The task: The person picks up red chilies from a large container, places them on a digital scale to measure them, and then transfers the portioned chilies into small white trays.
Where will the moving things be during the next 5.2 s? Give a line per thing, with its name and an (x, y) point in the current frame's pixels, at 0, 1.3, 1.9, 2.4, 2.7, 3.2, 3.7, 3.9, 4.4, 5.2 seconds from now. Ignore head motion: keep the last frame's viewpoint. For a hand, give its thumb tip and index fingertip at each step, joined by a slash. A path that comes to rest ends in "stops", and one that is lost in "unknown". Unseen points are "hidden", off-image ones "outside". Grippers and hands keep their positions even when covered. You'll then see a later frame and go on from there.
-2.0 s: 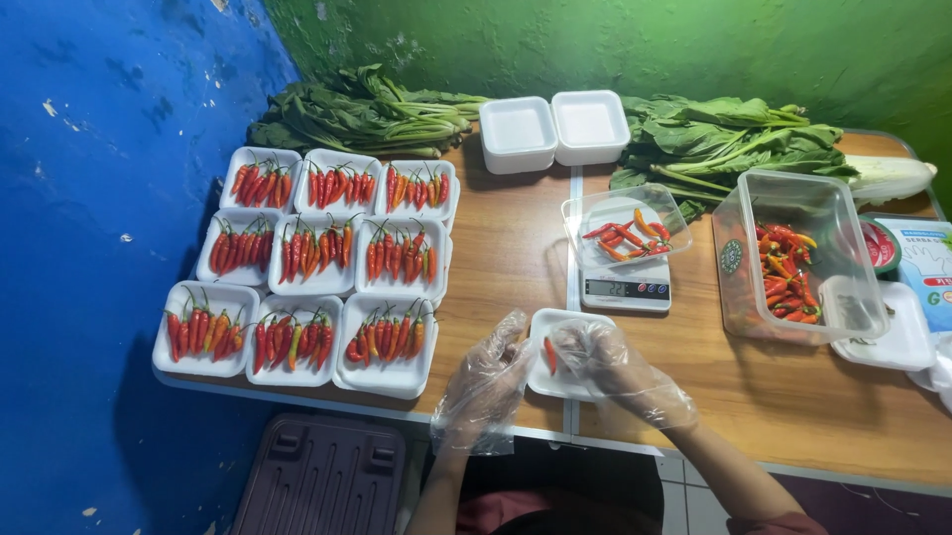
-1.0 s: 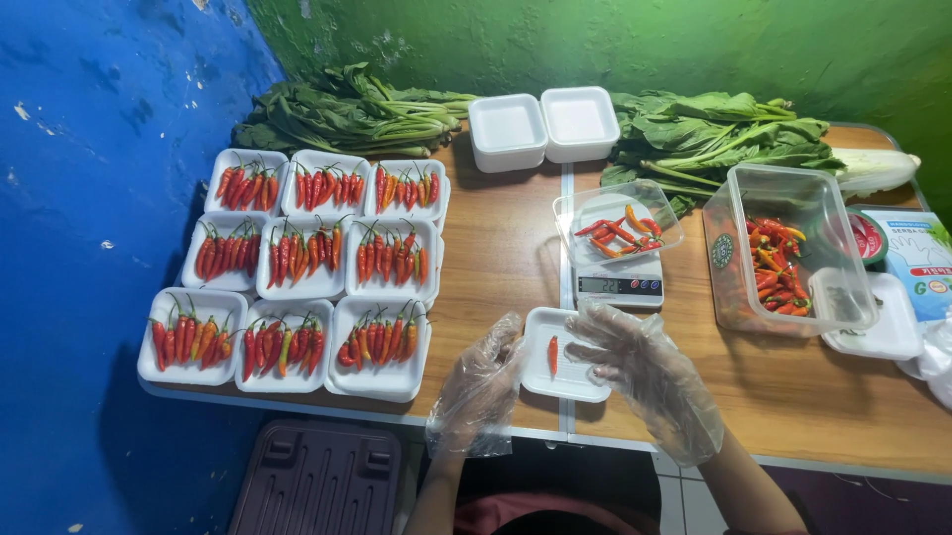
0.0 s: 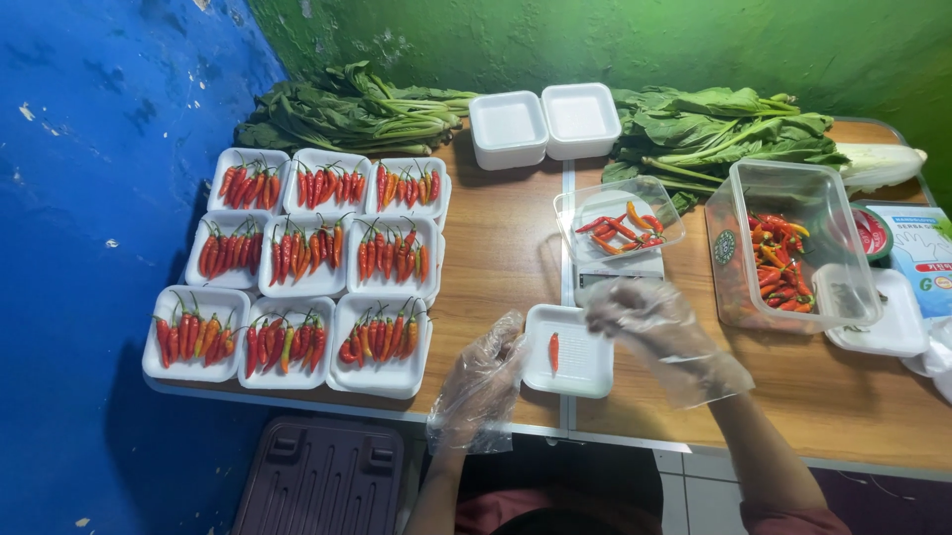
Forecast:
red chili: hidden hidden hidden hidden hidden (593, 217) (549, 349) (559, 355) (550, 361) (559, 379)
left hand: (535, 344)/(529, 328) (537, 341)/(538, 333) (533, 344)/(535, 335) (531, 345)/(534, 337) (532, 342)/(532, 332) (534, 341)/(535, 337) (542, 355)/(529, 344) (549, 352)/(536, 344) (550, 352)/(534, 349) (543, 352)/(531, 341)
right hand: (584, 327)/(577, 311) (617, 225)/(624, 214) (620, 231)/(603, 229) (632, 200)/(607, 213) (608, 200)/(617, 210) (621, 194)/(613, 197) (589, 357)/(579, 350) (588, 355)/(582, 338) (549, 351)/(567, 325) (646, 225)/(631, 215)

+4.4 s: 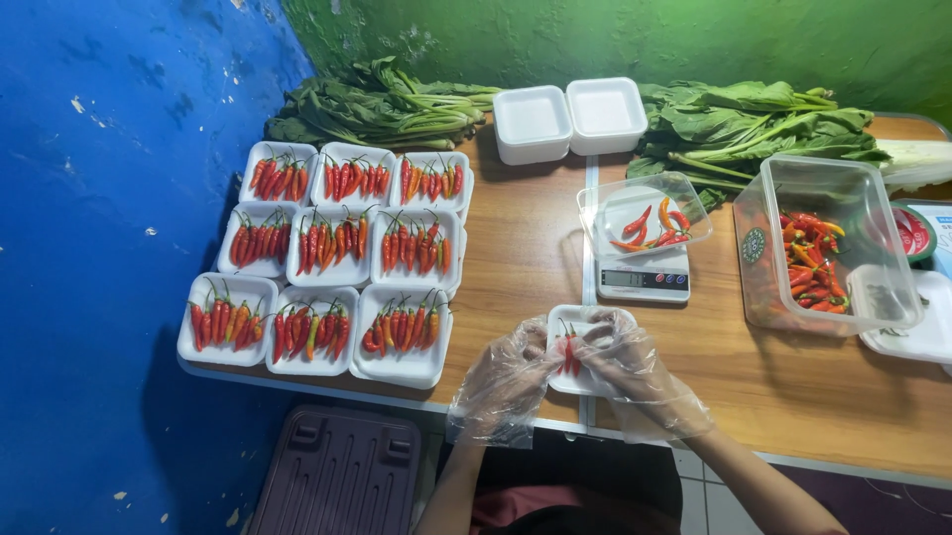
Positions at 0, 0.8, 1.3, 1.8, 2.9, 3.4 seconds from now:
white foam tray: (591, 349) (593, 353) (593, 353) (593, 353) (608, 372) (609, 370)
red chili: (570, 355) (582, 370) stops
pair of red chilies: hidden hidden hidden (641, 209) (603, 369) (603, 369)
left hand: (570, 346)/(554, 344) (563, 346)/(551, 336) (554, 348)/(547, 337) (553, 343)/(547, 334) (570, 377)/(560, 368) (582, 371)/(565, 373)
right hand: (568, 347)/(586, 322) (671, 224)/(655, 213) (647, 221)/(644, 192) (635, 227)/(633, 221) (610, 371)/(615, 366) (604, 371)/(612, 365)

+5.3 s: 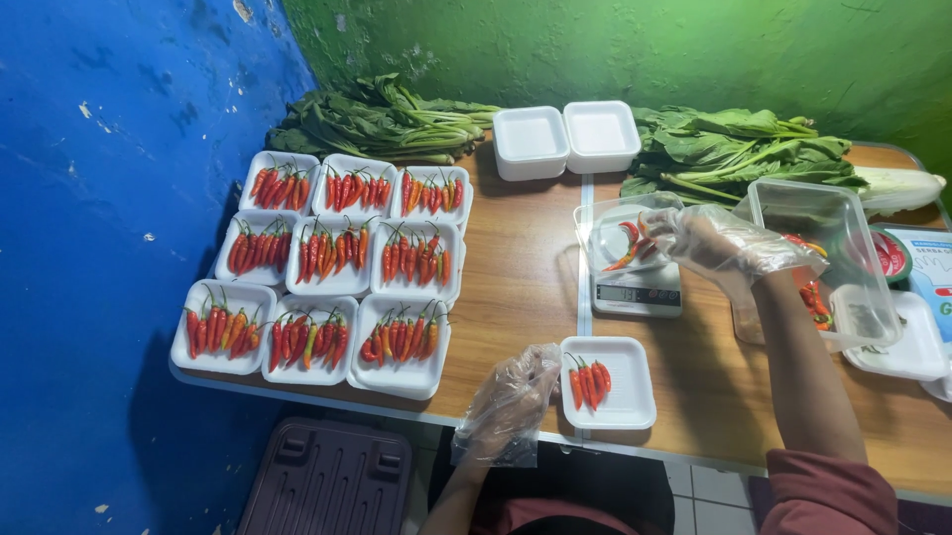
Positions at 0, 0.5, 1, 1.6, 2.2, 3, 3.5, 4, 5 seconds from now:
small bunch of red chilies: (643, 238) (640, 231) (637, 237) (620, 385) (617, 393) stops
left hand: (553, 375)/(554, 366) (555, 379)/(557, 369) (538, 372)/(540, 360) (562, 378)/(553, 393) (573, 384)/(552, 391) (572, 392)/(552, 395) (570, 391)/(547, 396) (560, 378)/(550, 396) (559, 387)/(544, 394)
right hand: (696, 225)/(720, 226) (673, 238)/(661, 217) (679, 223)/(670, 224) (628, 376)/(635, 376) (610, 393)/(622, 378) (626, 388)/(632, 377) (655, 318)/(661, 305) (640, 235)/(640, 218) (629, 251)/(638, 236)

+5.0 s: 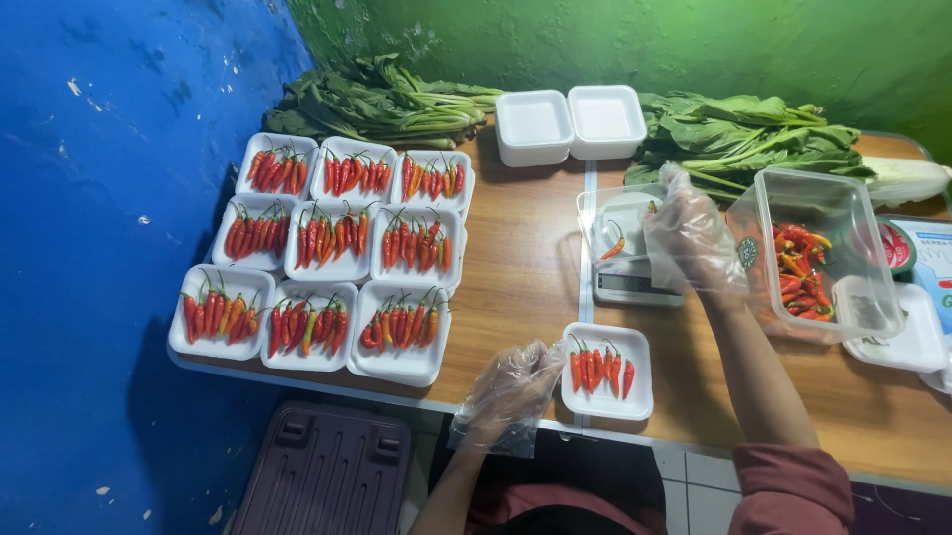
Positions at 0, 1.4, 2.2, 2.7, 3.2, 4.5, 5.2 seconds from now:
pair of orange and red chilies: (653, 213) (637, 373) (640, 381) (639, 382) (634, 383) (641, 365) hidden
left hand: (559, 370)/(544, 376) (576, 369)/(555, 377) (581, 380)/(558, 381) (583, 378)/(558, 381) (564, 360)/(545, 370) (590, 388)/(568, 390) (588, 361)/(573, 379)
right hand: (632, 233)/(642, 219) (639, 369)/(675, 327) (659, 374)/(646, 380) (633, 397)/(639, 415) (630, 397)/(645, 416) (649, 366)/(653, 370) (584, 363)/(585, 365)

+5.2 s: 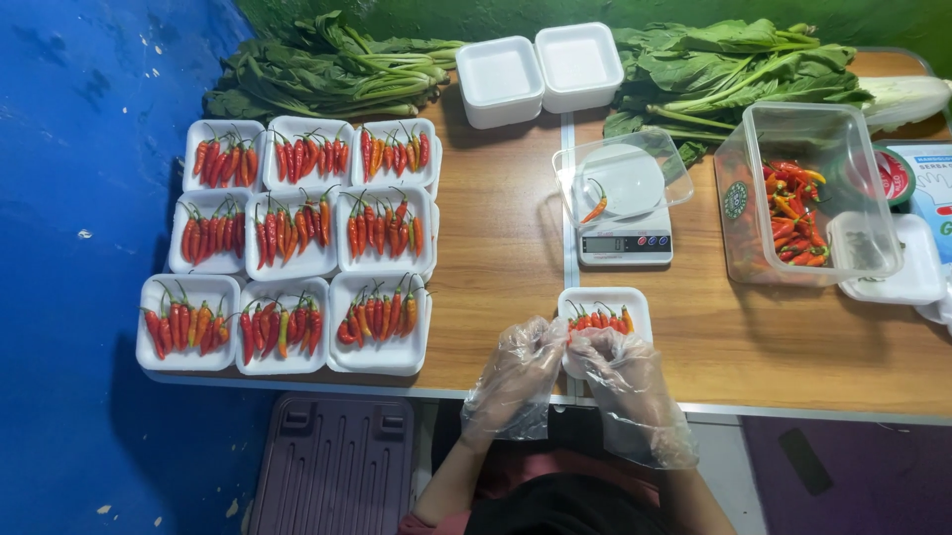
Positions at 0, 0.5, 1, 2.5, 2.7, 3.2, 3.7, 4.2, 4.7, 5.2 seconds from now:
right hand: (568, 337)/(569, 338) (568, 351)/(577, 339) (574, 343)/(575, 348) (628, 350)/(630, 336) (644, 339)/(646, 320) (628, 332)/(633, 331) (639, 336)/(645, 333) (634, 333)/(641, 335) (627, 318)/(633, 305) (627, 325)/(631, 299)

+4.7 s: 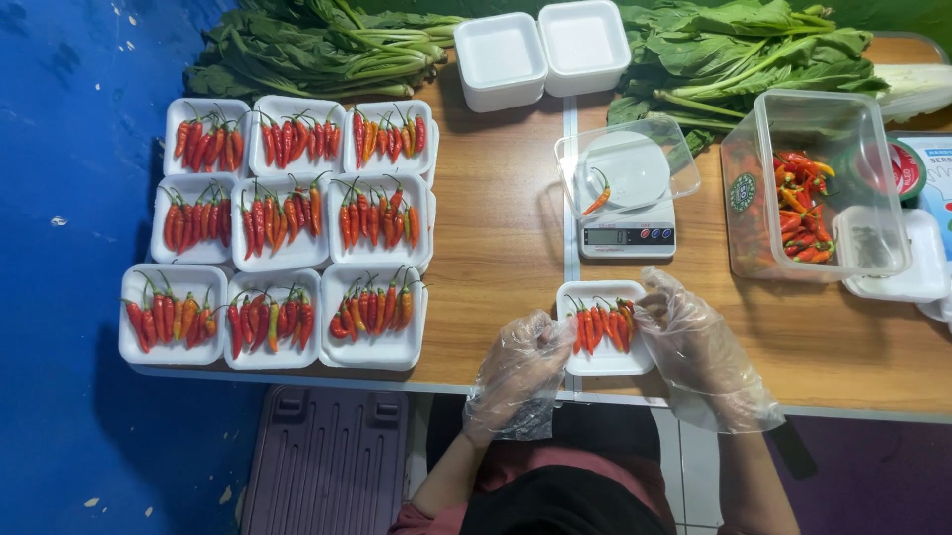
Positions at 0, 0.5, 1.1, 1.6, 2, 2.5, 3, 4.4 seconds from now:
white foam tray: (604, 327) (601, 329) (583, 315) (580, 313) (581, 315) (580, 313) (572, 314) (380, 134)
curved orange-red chili: (598, 201) (598, 201) (594, 204) (624, 290) (615, 304) (614, 314) (602, 329) (409, 136)
left hand: (576, 330)/(550, 349) (573, 325)/(548, 349) (552, 329)/(531, 344) (547, 331)/(529, 342) (551, 329)/(533, 342) (546, 325)/(531, 339) (529, 319)/(526, 315) (496, 317)/(497, 309)
right hand: (631, 315)/(638, 302) (631, 323)/(635, 295) (645, 163)/(619, 157) (662, 243)/(622, 231) (613, 292)/(614, 279) (622, 296)/(616, 256) (602, 284)/(602, 298) (435, 69)/(432, 91)

